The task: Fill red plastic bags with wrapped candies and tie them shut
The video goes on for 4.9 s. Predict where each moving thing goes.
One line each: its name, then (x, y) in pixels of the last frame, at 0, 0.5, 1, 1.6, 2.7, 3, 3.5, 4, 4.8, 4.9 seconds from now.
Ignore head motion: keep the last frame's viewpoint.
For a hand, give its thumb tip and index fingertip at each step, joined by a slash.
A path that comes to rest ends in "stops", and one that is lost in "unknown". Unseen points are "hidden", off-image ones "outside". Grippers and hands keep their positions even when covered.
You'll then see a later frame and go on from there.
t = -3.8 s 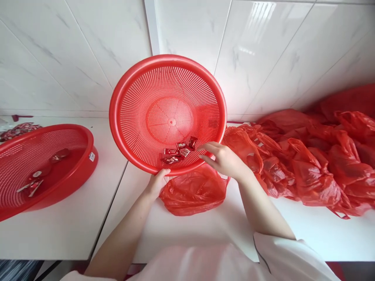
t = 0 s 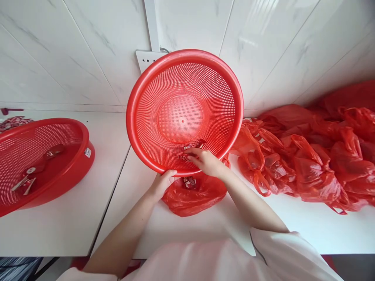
red plastic colander: (185, 112) (172, 107) (174, 107) (171, 107) (185, 110) (189, 111) (188, 110) (185, 107) (200, 114) (198, 114)
red and white patterned candy packet: (184, 156) (189, 149) (193, 145) (199, 170) (204, 182) (204, 182) (204, 182) (204, 182) hidden hidden
dark red wrapped candy: (200, 144) (200, 144) (200, 144) (200, 144) (200, 141) (199, 142) (198, 146) (195, 163) (199, 186) (199, 186)
small red wrapped candy: (187, 147) (187, 147) (187, 147) (187, 147) (187, 147) (187, 147) (187, 147) (187, 147) (193, 160) (192, 159)
right hand: (189, 157)/(183, 154) (196, 155)/(193, 142) (198, 151)/(196, 139) (206, 171)/(200, 168) (204, 145)/(201, 137) (201, 149)/(199, 140) (201, 150)/(202, 145) (200, 165)/(191, 164) (192, 161)/(187, 157) (192, 160)/(186, 156)

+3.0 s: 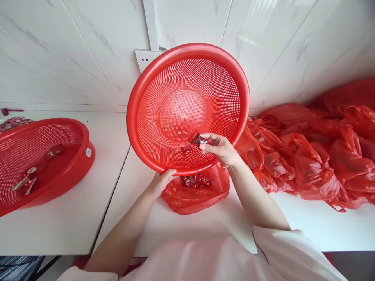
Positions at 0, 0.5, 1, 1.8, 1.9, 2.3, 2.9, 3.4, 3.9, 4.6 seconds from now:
red plastic colander: (188, 109) (187, 109) (185, 106) (200, 112) (197, 113) (181, 105) (184, 106) (183, 106) (175, 105) (205, 57)
dark red wrapped candy: (197, 140) (197, 144) (194, 161) (199, 185) (199, 185) (199, 185) (199, 185) (199, 185) (199, 185) hidden
small red wrapped candy: (186, 149) (186, 149) (186, 149) (192, 158) (191, 157) (193, 153) (192, 153) (193, 156) hidden hidden
left hand: (176, 169)/(181, 162) (176, 169)/(180, 159) (176, 168)/(181, 158) (181, 172)/(186, 164) (180, 171)/(185, 162) (174, 167)/(179, 153) (176, 167)/(179, 153) (175, 167)/(180, 155) (170, 164)/(176, 155) (138, 167)/(115, 151)
right hand: (200, 148)/(199, 138) (200, 148)/(201, 144) (199, 163)/(190, 162) (192, 159)/(186, 156) (192, 158)/(186, 155) (196, 155)/(189, 143) (193, 158)/(192, 150) (194, 158)/(193, 156) (208, 160)/(198, 159) (232, 138)/(235, 130)

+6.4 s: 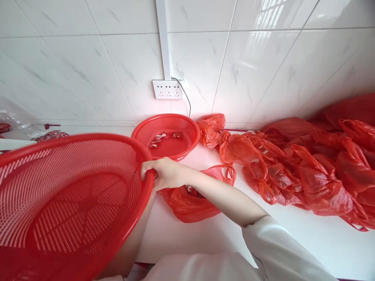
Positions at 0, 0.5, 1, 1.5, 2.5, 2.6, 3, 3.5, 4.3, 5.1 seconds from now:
red plastic colander: (70, 205) (72, 176) (78, 161) stops
red plastic bag: (195, 199) (195, 199) (195, 199) (202, 194) (206, 162) (204, 167) (198, 173) (188, 176) (194, 179) (188, 166)
right hand: (149, 193)/(148, 183) (116, 184)/(115, 170) (178, 163)/(171, 153) (230, 175)/(222, 165) (242, 115)/(237, 106) (234, 119)/(229, 114) (201, 157)/(188, 157) (207, 151)/(203, 149) (198, 150)/(191, 145) (221, 142)/(212, 137)

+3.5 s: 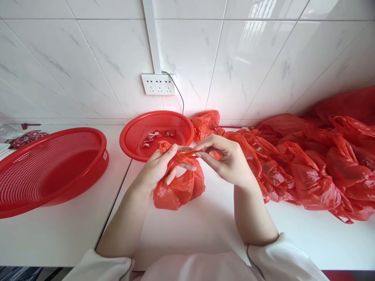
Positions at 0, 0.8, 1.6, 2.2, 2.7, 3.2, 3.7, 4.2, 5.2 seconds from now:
red plastic bag: (179, 183) (185, 186) (179, 171) (199, 159) (206, 174) (198, 180) (366, 114) (345, 135) (345, 135)
red plastic bag: (241, 146) (241, 146) (241, 146) (241, 146) (241, 146) (241, 146) (241, 146) (241, 146) (183, 147)
left hand: (178, 145)/(188, 151) (180, 163)/(186, 167) (165, 157)/(155, 164) (142, 151)/(135, 171) (172, 157)/(175, 152) (180, 157)/(183, 154) (184, 157)/(185, 156) (183, 157)/(183, 158) (184, 144)/(183, 140)
right hand: (199, 154)/(195, 153) (190, 152)/(182, 147) (214, 143)/(205, 138) (297, 113)/(258, 126) (238, 133)/(235, 131) (207, 185)/(201, 180) outside (267, 144)/(267, 148) (198, 158)/(195, 160)

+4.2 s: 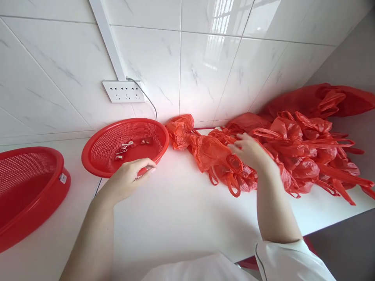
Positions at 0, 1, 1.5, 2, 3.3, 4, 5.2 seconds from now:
red plastic colander: (125, 147) (125, 147) (125, 147) (125, 147) (125, 147) (125, 147) (149, 138)
red plastic bag: (210, 152) (150, 162) (169, 181) (162, 205) (163, 214) (161, 208) (161, 208)
left hand: (155, 170)/(156, 171) (154, 156)/(155, 152) (141, 191)/(142, 169) (151, 208)/(154, 202) (160, 211)/(162, 195) (123, 174)/(139, 178) (154, 187)/(154, 178)
right hand: (234, 145)/(234, 149) (170, 170)/(167, 172) (194, 179)/(191, 172) (186, 197)/(195, 202) (174, 207)/(165, 196) (177, 189)/(171, 172) (167, 186)/(160, 178)

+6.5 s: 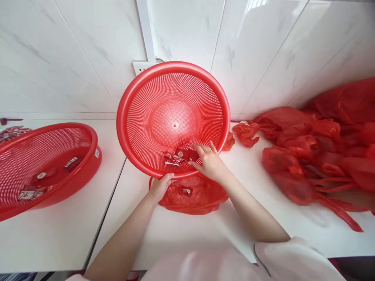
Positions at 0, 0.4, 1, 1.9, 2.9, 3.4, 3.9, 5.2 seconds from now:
red plastic colander: (173, 120) (173, 121) (164, 118) (164, 117) hidden hidden (175, 119) hidden
red candy packet with gold circles: (192, 155) (196, 153) (199, 150) (198, 155) (186, 195) stops
red candy packet with white edges: (172, 160) (172, 160) (172, 160) (172, 160) (172, 160) (186, 156) (192, 160) (198, 193)
right hand: (191, 161)/(191, 146) (196, 159)/(194, 141) (205, 140)/(196, 149) (195, 156)/(196, 160) (186, 167)/(181, 157) (191, 153)/(186, 153) (190, 157)/(189, 159) (193, 161)/(187, 155)

